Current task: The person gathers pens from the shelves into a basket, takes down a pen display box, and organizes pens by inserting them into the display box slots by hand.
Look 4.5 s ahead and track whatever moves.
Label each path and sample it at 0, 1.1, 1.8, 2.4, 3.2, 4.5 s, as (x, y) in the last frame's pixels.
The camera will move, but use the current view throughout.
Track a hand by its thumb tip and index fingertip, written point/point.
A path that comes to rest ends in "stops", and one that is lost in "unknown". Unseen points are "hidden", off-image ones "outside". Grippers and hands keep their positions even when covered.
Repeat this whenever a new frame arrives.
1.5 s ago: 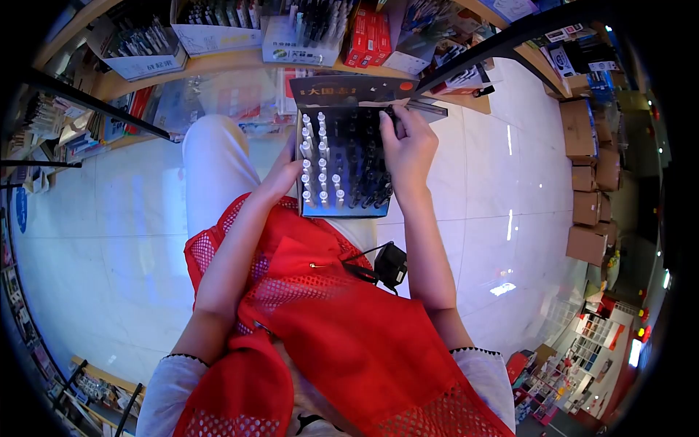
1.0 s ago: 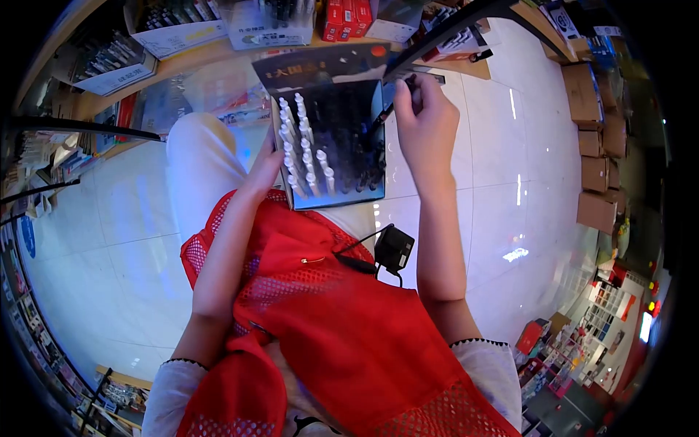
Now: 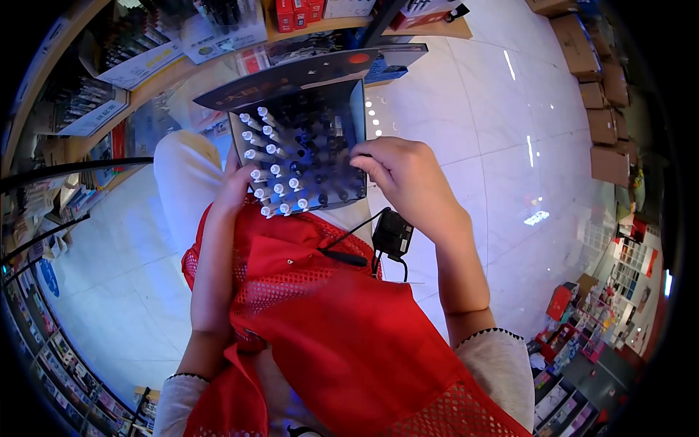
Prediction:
dark pen display box: (303, 142) (309, 146) (290, 135) (286, 134) (296, 123) (280, 133)
left hand: (255, 166)/(249, 133) (268, 166)/(254, 118) (260, 166)/(252, 115) (253, 166)/(246, 119) (265, 158)/(253, 120) (256, 166)/(245, 121)
right hand: (354, 160)/(364, 159) (370, 149)/(370, 145) (350, 154)/(357, 135) (105, 30)/(63, 42) unknown

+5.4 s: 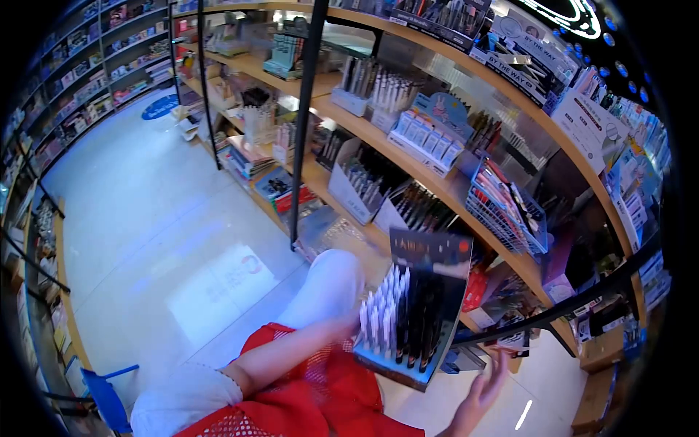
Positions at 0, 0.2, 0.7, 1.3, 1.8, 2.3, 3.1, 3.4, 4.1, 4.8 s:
dark pen display box: (413, 314) (414, 294) (441, 295) hidden hidden hidden hidden hidden hidden (350, 357)
left hand: (379, 311)/(387, 296) (373, 289)/(377, 261) (341, 298)/(368, 274) unknown
right hand: (482, 372)/(502, 353) (420, 370)/(447, 339) (435, 388)/(457, 356) (437, 422)/(489, 380) unknown

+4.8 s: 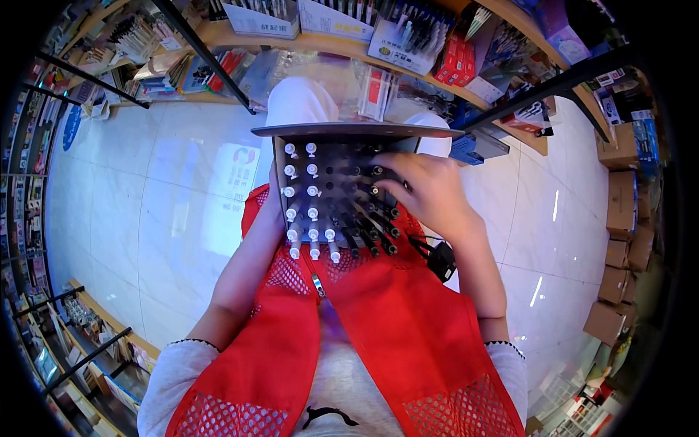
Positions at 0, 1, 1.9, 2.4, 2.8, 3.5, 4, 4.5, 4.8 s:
dark pen display box: (343, 186) (364, 191) (350, 176) (305, 110) (294, 112) (304, 120) (301, 128) (299, 125) (300, 122)
black pen: hidden hidden hidden hidden (320, 102) (348, 73) (339, 91) (340, 99) (334, 100)
left hand: (287, 139)/(340, 147) (287, 145)/(303, 123) (306, 164)/(300, 119) (276, 111)/(269, 85) (265, 117)/(259, 91) (267, 131)/(257, 102) (264, 134)/(259, 114) (263, 136)/(260, 111) (266, 131)/(260, 103)
right hand: (386, 183)/(382, 166) (388, 193)/(390, 178) (377, 186)/(382, 170) (334, 115)/(337, 105) (317, 111)/(325, 102) (350, 63)/(343, 63) (342, 98)/(333, 69) (343, 99)/(336, 92) (329, 104)/(331, 96)

